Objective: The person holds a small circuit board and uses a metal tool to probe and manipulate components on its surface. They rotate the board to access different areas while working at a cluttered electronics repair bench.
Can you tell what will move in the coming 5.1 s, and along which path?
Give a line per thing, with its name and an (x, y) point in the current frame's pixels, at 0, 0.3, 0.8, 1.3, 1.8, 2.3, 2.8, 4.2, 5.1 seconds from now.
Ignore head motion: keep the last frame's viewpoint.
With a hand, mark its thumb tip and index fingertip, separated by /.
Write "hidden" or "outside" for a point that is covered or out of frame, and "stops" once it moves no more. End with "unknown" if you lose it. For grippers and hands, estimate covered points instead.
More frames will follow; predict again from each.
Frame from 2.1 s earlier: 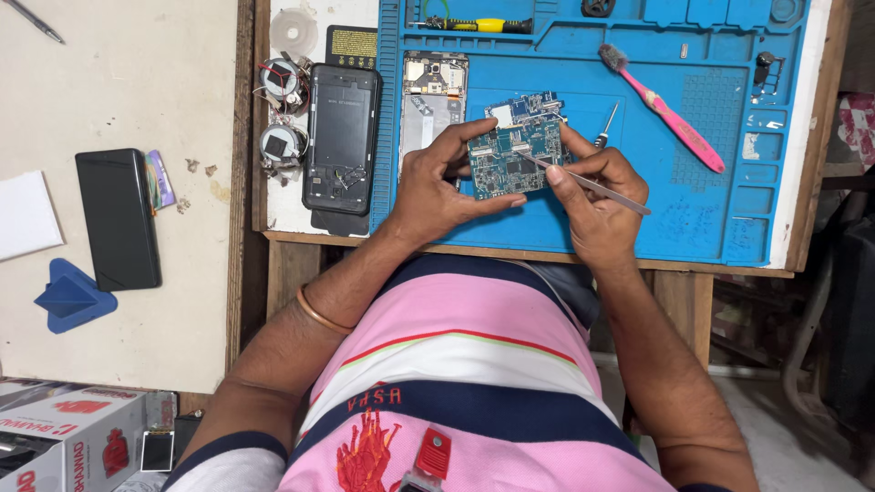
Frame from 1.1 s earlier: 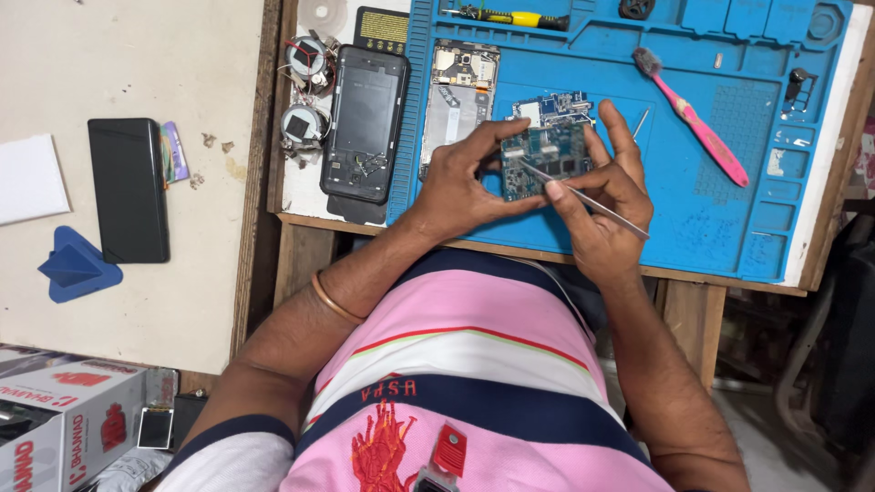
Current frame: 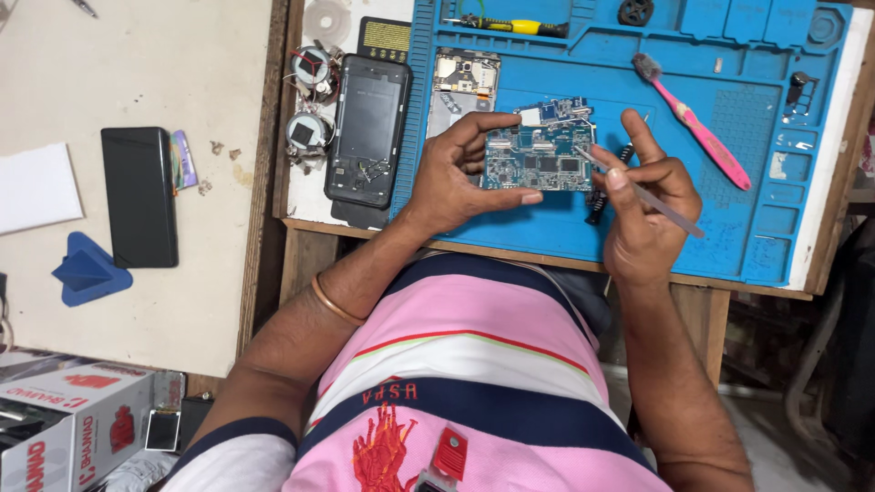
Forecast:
dark teal circuit board: (537, 159) (542, 165) (541, 167) (537, 161) (508, 156) (511, 164) (512, 168) (519, 191) (524, 164)
metal tweezers: (643, 194) (641, 202) (613, 198) (632, 198) (605, 217) (571, 214) (566, 221) (560, 223) (630, 202)
black and white precision screwdriver: (623, 156) (623, 156) (623, 156) (623, 156) (628, 162) (643, 171) stops
left hand: (534, 199)/(520, 122) (540, 204)/(524, 127) (540, 210)/(524, 128) (533, 201)/(522, 123) (505, 170)/(509, 104) (513, 183)/(512, 116) (513, 199)/(515, 120) (518, 230)/(532, 146) (512, 204)/(503, 114)
right hand: (615, 172)/(623, 177) (598, 175)/(610, 181) (578, 184)/(591, 183) (606, 172)/(615, 178) (573, 197)/(579, 198) (546, 202)/(556, 198) (541, 204)/(549, 202) (535, 202)/(544, 204) (612, 174)/(602, 170)

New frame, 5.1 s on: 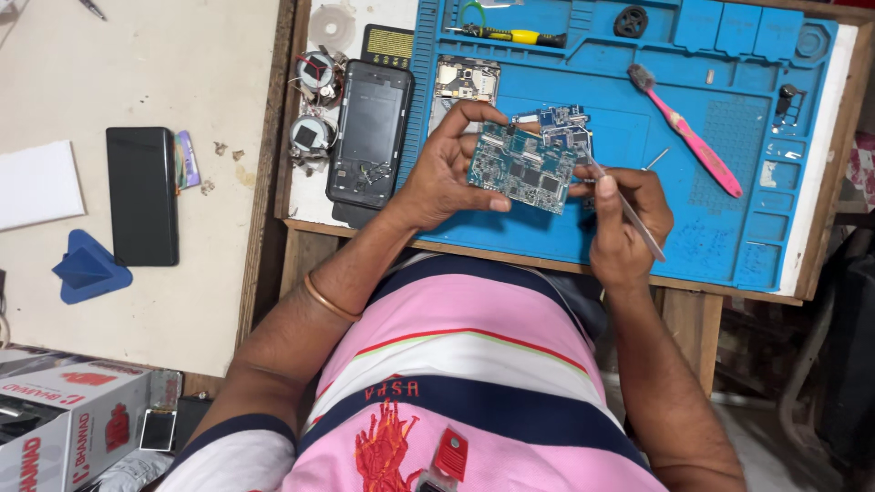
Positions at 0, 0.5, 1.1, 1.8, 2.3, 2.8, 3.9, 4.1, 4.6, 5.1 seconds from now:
dark teal circuit board: (522, 168) (524, 169) (506, 151) (501, 158) (528, 165) (547, 170) (557, 173) (552, 168) (559, 156) (576, 193)
metal tweezers: (625, 206) (617, 223) (651, 202) (658, 199) (612, 218) (632, 218) (646, 220) (636, 221) (633, 220) (622, 239)
left hand: (510, 207)/(503, 119) (504, 202)/(504, 122) (490, 176)/(488, 108) (477, 174)/(488, 110) (510, 203)/(513, 116) (519, 212)/(526, 127) (529, 209)/(530, 133) (528, 193)/(525, 124) (520, 178)/(519, 121) (538, 200)/(533, 165)
right hand: (608, 179)/(598, 175) (597, 191)/(592, 165) (653, 192)/(629, 184) (622, 183)/(592, 164) (579, 188)/(576, 164) (593, 185)/(589, 174) (606, 181)/(598, 171) (596, 190)/(594, 176) (591, 191)/(589, 188) (563, 226)/(555, 210)

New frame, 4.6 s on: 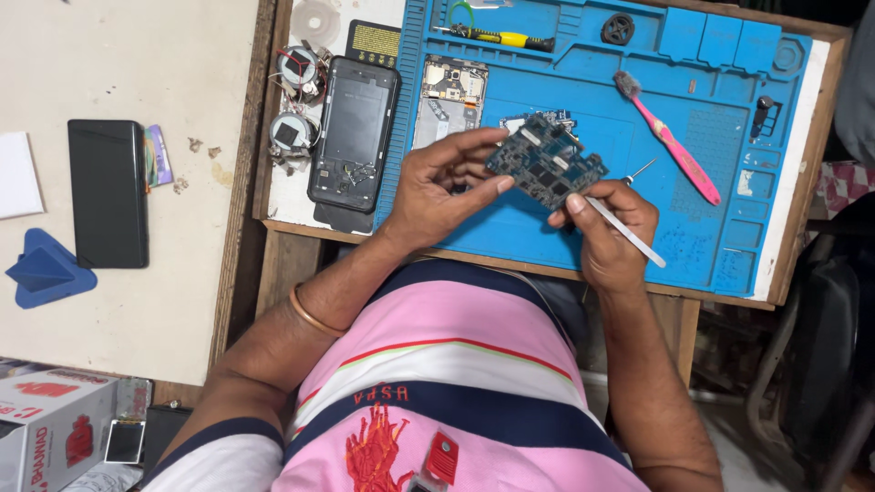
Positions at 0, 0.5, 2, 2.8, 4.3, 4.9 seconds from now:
dark teal circuit board: (547, 161) (564, 200) (550, 208) (546, 212) (533, 220) (556, 206)
metal tweezers: (618, 227) (607, 245) (601, 257) (599, 260) (592, 263) (606, 256)
left hand: (508, 183)/(508, 125) (527, 207)/(523, 172) (529, 259)/(510, 159) (525, 269)/(515, 165) (517, 267)/(540, 175) (529, 257)/(527, 153)
right hand: (577, 197)/(575, 194) (549, 232)/(542, 215) (546, 246)/(539, 236) (544, 249)/(538, 238) (534, 253)/(527, 243) (550, 243)/(541, 230)

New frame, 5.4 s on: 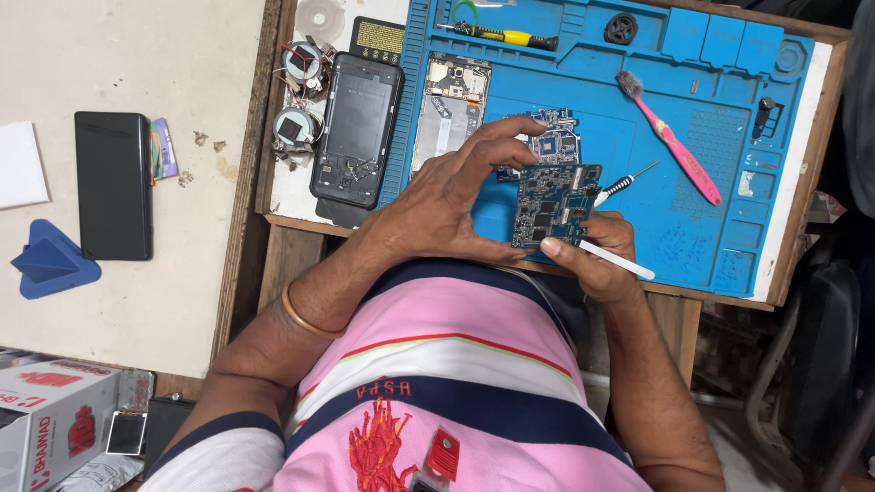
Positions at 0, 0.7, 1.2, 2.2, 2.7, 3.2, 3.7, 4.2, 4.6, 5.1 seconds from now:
dark teal circuit board: (555, 205) (545, 211) (532, 216) (548, 215) (547, 201) (563, 167) (574, 186) stops
metal tweezers: (606, 256) (599, 258) (591, 262) (599, 251) (601, 250) (632, 232) stops
left hand: (526, 257)/(532, 153) (510, 260)/(537, 163) (515, 268)/(540, 172) (517, 263)/(552, 171) (513, 194)/(529, 163) (504, 184)/(503, 155) (529, 219)/(524, 194) (535, 223)/(528, 200) (532, 223)/(527, 187) (533, 226)/(531, 190)
right hand: (550, 243)/(542, 232) (542, 248)/(534, 235) (534, 250)/(526, 235) (582, 212)/(586, 197) (563, 220)/(579, 212) (600, 194)/(596, 197) (603, 205)/(588, 198) (604, 206)/(594, 198) stops

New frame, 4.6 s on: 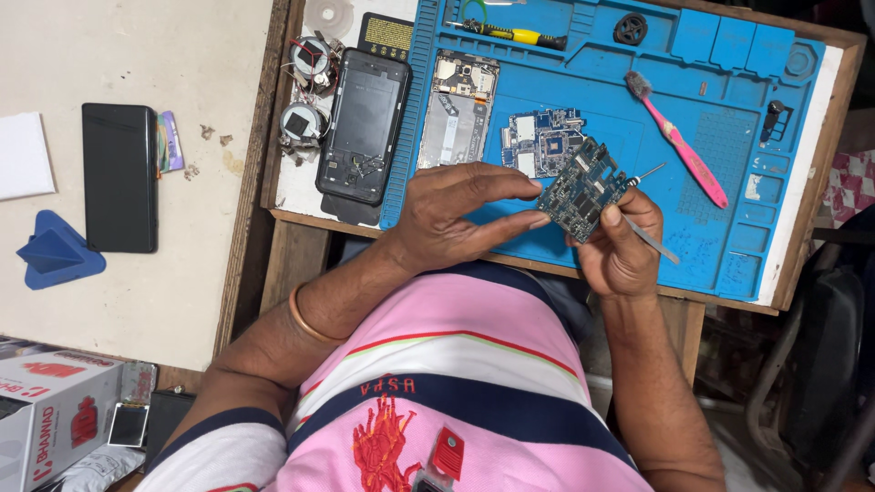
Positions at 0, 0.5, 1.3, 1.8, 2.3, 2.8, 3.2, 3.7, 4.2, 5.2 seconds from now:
dark teal circuit board: (582, 189) (582, 191) (576, 196) (570, 199) (571, 201) (568, 211) stops
metal tweezers: (641, 234) (640, 234) (638, 236) (634, 236) (631, 234) (619, 246) stops
left hand: (539, 223)/(535, 187) (540, 225)/(539, 190) (535, 229)/(546, 170) (534, 237)/(552, 165) (537, 238)/(552, 169) (534, 225)/(533, 181) (537, 235)/(539, 195) (532, 226)/(533, 189) (530, 225)/(522, 196) (534, 221)/(524, 194)
right hand: (612, 210)/(600, 204) (611, 211)/(601, 203) (607, 212)/(596, 202) (603, 215)/(591, 203) (599, 212)/(585, 200) (579, 237)/(562, 220) stops

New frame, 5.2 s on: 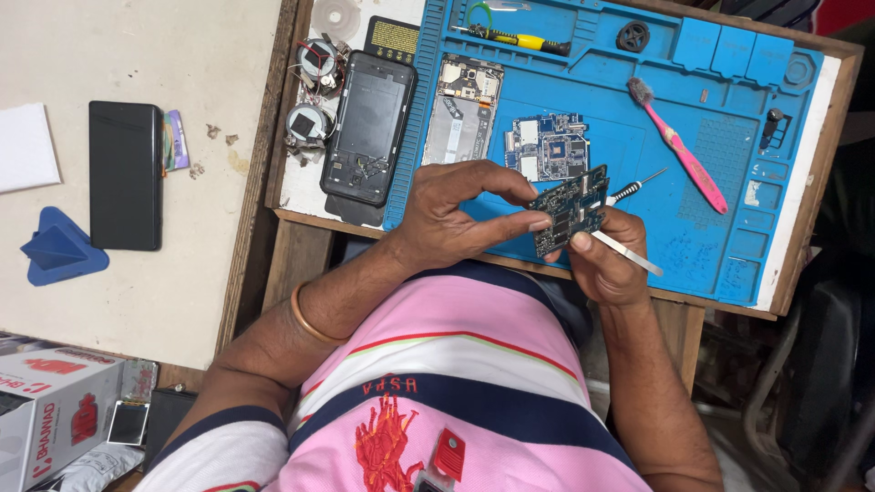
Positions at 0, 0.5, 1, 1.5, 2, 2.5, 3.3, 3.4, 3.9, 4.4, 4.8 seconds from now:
dark teal circuit board: (569, 210) (555, 208) (537, 181) (533, 175) (524, 176) (525, 173) (520, 178) (519, 179) (523, 180) stops
metal tweezers: (618, 249) (614, 249) (602, 238) (594, 236) (589, 236) (585, 236) stops
left hand: (538, 223)/(528, 196) (528, 210)/(521, 178) (511, 216)/(506, 141) (513, 243)/(505, 134) (506, 238)/(495, 134) (506, 237)/(495, 129) (508, 237)/(489, 133) (507, 238)/(490, 133) (513, 242)/(498, 131) (513, 253)/(505, 137) (521, 256)/(514, 137)
right hand: (578, 235)/(562, 224) (571, 237)/(552, 222) (559, 220)/(545, 220) (553, 217)/(540, 221) (546, 218)/(536, 224) (544, 220)/(534, 222) (540, 225)/(535, 235) (540, 225)/(535, 235) (541, 226)/(535, 234) stops

